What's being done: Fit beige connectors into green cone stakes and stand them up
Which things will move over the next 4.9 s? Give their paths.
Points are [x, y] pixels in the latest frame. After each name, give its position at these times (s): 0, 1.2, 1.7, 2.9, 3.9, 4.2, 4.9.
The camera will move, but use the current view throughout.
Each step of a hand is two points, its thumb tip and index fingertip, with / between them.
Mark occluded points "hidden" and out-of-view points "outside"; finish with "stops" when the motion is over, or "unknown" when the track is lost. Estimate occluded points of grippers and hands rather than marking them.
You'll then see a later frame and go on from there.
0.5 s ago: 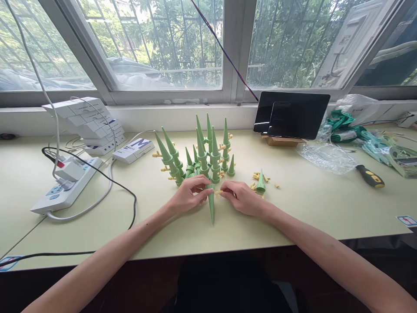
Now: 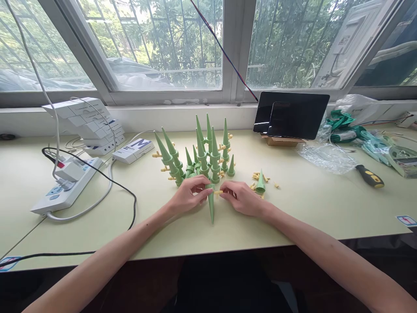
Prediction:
left hand: [213, 190]/[214, 190] [217, 198]/[214, 189] stops

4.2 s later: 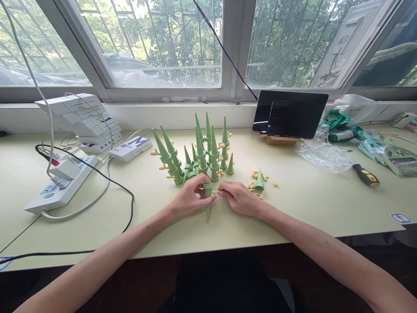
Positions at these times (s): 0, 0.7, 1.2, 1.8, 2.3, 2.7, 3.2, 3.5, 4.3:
green cone stake: [208, 202] [208, 202] [208, 202] [208, 201] [210, 200] [214, 197] [219, 185] [218, 186] [225, 184]
left hand: [216, 196]/[212, 189] [216, 196]/[213, 188] [216, 196]/[213, 187] [212, 186]/[211, 184] [211, 185]/[211, 184] [214, 186]/[211, 186] [216, 196]/[218, 187] [216, 198]/[213, 189] [214, 195]/[212, 193]
right hand: [220, 192]/[221, 198] [221, 191]/[226, 201] [220, 190]/[225, 200] [220, 189]/[224, 198] [218, 199]/[216, 192] [219, 201]/[212, 193] [221, 188]/[218, 185] [221, 186]/[220, 187] [230, 179]/[231, 185]

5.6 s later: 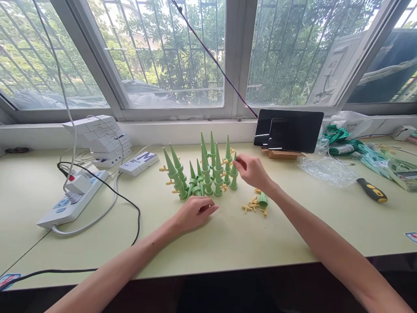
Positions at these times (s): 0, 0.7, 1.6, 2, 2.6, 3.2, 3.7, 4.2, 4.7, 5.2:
green cone stake: [263, 199] [263, 199] [263, 197] [264, 195] [262, 191] [224, 209] [221, 214] stops
left hand: [216, 206]/[211, 214] [214, 206]/[209, 213] [215, 205]/[210, 213] [215, 205]/[209, 213] [215, 205]/[210, 213] [217, 214]/[216, 208] [219, 221]/[219, 208] [218, 222]/[221, 205] [218, 215]/[219, 206] [221, 219]/[220, 208]
right hand: [234, 163]/[240, 169] [235, 168]/[238, 160] [258, 199]/[260, 192] [259, 201]/[257, 198] [258, 194]/[255, 192] [222, 222]/[218, 218] [220, 228]/[216, 211] [222, 227]/[215, 209] [223, 224]/[215, 210] [226, 218]/[216, 210]

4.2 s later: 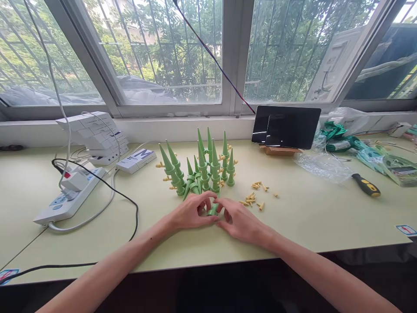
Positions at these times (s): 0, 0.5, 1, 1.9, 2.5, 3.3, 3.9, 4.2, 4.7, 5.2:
right hand: [218, 222]/[211, 205] [220, 220]/[212, 206] [223, 214]/[213, 206] [226, 216]/[215, 206] [242, 199]/[238, 201] [244, 201]/[243, 205] [232, 202]/[227, 207] [226, 202]/[225, 206] stops

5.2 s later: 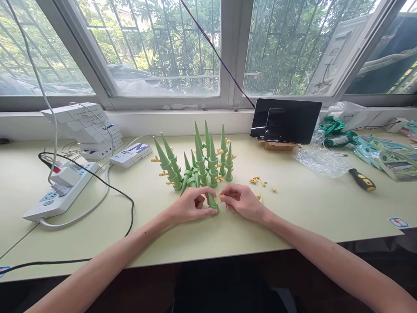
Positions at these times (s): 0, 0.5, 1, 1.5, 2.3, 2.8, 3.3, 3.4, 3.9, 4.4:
left hand: [215, 212]/[215, 201] [214, 211]/[215, 200] [215, 211]/[215, 200] [214, 211]/[214, 199] [213, 209]/[215, 198] [214, 210]/[216, 198] [214, 209]/[216, 198] [214, 210]/[216, 198] [214, 209]/[216, 197] [214, 205]/[216, 189]
right hand: [221, 198]/[222, 199] [221, 199]/[224, 202] [221, 200]/[225, 204] [221, 202]/[224, 204] [222, 201]/[223, 203] [222, 200]/[223, 205] [222, 200]/[224, 208] [222, 201]/[223, 207] stops

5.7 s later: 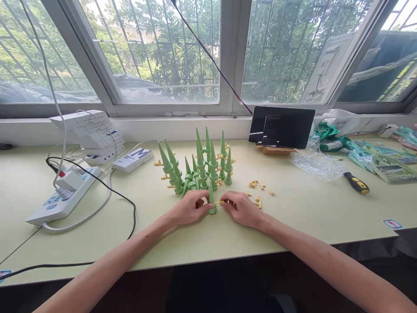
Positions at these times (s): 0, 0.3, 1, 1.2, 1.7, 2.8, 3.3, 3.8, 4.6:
right hand: [223, 203]/[221, 206] [222, 203]/[220, 206] [222, 203]/[221, 208] [222, 204]/[222, 209] [222, 204]/[221, 208] [221, 207]/[225, 214] [221, 207]/[225, 214] [221, 206]/[225, 213] [222, 205]/[229, 214]

